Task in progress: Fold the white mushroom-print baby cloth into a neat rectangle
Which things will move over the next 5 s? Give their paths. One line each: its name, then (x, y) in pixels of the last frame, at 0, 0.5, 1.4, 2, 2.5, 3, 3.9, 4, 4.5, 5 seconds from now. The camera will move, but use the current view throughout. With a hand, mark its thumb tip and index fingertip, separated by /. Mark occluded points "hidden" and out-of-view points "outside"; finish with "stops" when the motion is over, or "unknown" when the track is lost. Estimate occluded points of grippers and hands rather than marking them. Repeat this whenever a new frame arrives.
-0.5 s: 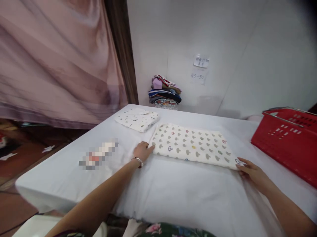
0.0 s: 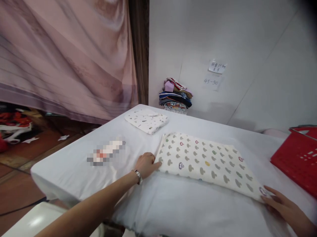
white mushroom-print baby cloth: (204, 162) (200, 155) (200, 155) (199, 154) (209, 140) (209, 142) (206, 162) (206, 163) (206, 163) (204, 161)
left hand: (161, 161)/(154, 166) (174, 158)/(169, 147) (173, 135)/(170, 131) (173, 133)/(171, 133) (178, 117)/(175, 116) (166, 145)/(171, 145) (170, 167)/(172, 163) (172, 168)/(172, 163) (169, 169)/(170, 171) (169, 174)/(175, 168)
right hand: (263, 195)/(265, 189) (219, 178)/(216, 166) unknown

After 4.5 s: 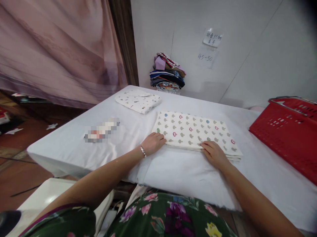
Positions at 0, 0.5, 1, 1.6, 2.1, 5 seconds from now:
white mushroom-print baby cloth: (193, 132) (192, 130) (191, 129) stops
left hand: (162, 141)/(163, 143) (162, 143)/(167, 139) (172, 143)/(177, 138) (178, 145)/(180, 140) (170, 135)/(169, 126) (167, 112)/(165, 107)
right hand: (203, 150)/(198, 145) (226, 158)/(222, 148) (233, 153)/(226, 149) (233, 160)/(227, 153) (215, 141)/(216, 132) (218, 123)/(219, 119)

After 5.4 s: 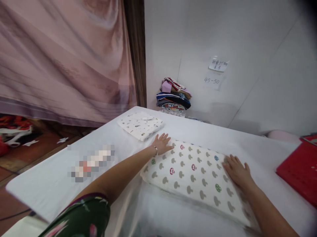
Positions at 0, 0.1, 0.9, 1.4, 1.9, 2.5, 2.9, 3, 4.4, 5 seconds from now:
white mushroom-print baby cloth: (196, 170) (196, 170) (196, 170) (196, 170) (196, 170) (198, 180) (198, 179) stops
left hand: (175, 147)/(173, 139) (184, 151)/(183, 141) (178, 149)/(177, 141) (171, 150)/(170, 141) (166, 166)/(167, 155) (167, 187)/(171, 181) (166, 188)/(170, 184) (165, 188)/(171, 188) (169, 189)/(170, 185) (169, 189)/(171, 185)

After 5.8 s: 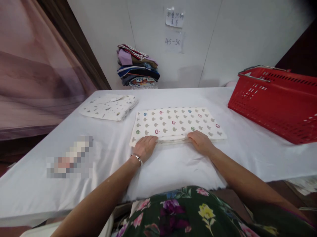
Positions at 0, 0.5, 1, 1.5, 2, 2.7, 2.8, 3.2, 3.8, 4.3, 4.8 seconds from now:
left hand: (155, 142)/(157, 140) (152, 144)/(159, 145) (157, 144)/(159, 145) (157, 143)/(159, 143) (154, 142)/(158, 142) (163, 144)/(165, 134) (159, 141)/(164, 134) (150, 140)/(158, 136) (157, 147)/(159, 146) (157, 144)/(159, 146) (157, 144)/(157, 146)
right hand: (191, 139)/(187, 138) (191, 139)/(187, 141) (188, 143)/(185, 142) (189, 140)/(185, 141) (189, 139)/(184, 137) (189, 135)/(183, 132) (189, 135)/(183, 131) (191, 136)/(185, 137) (187, 141)/(183, 142) (184, 143)/(182, 141) (188, 140)/(184, 141)

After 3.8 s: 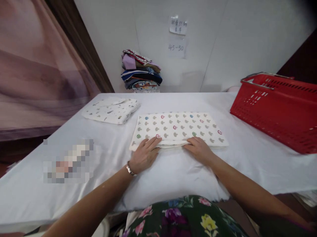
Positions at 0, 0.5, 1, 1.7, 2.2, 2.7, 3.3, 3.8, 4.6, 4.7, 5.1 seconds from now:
white mushroom-print baby cloth: (176, 129) (177, 129) (177, 130) (177, 132) (179, 131) (176, 124) (178, 124) (176, 123) (172, 139) (172, 141) (171, 136)
left hand: (158, 152)/(160, 151) (158, 150)/(160, 151) (158, 149)/(159, 151) (156, 155)/(157, 155) (145, 148)/(152, 141) (139, 133)/(146, 131) (142, 130)/(144, 126) (138, 130)/(143, 126) unknown
right hand: (189, 147)/(185, 148) (186, 149)/(184, 147) (190, 146)/(186, 147) (194, 151)/(188, 151) (193, 151)/(187, 152) (190, 142)/(182, 139) (203, 143)/(195, 134) (221, 141)/(214, 132) unknown

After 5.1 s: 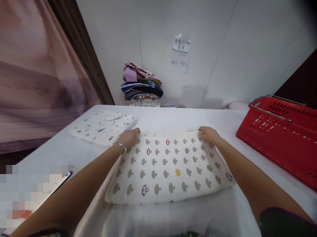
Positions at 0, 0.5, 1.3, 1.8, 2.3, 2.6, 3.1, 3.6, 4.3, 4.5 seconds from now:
left hand: (135, 140)/(139, 135) (141, 138)/(141, 138) (162, 139)/(161, 140) (160, 137)/(160, 139) (156, 137)/(152, 139) (155, 137)/(151, 138) (151, 136)/(145, 141) (147, 136)/(139, 141) (139, 140)/(135, 140) (138, 139)/(134, 140)
right hand: (204, 136)/(198, 134) (201, 135)/(198, 132) (192, 137)/(192, 139) (192, 134)/(191, 136) (192, 137)/(189, 136) (191, 136)/(190, 137) (190, 135)/(192, 138) (189, 137)/(192, 137) (184, 146)/(181, 140) (182, 150)/(180, 141)

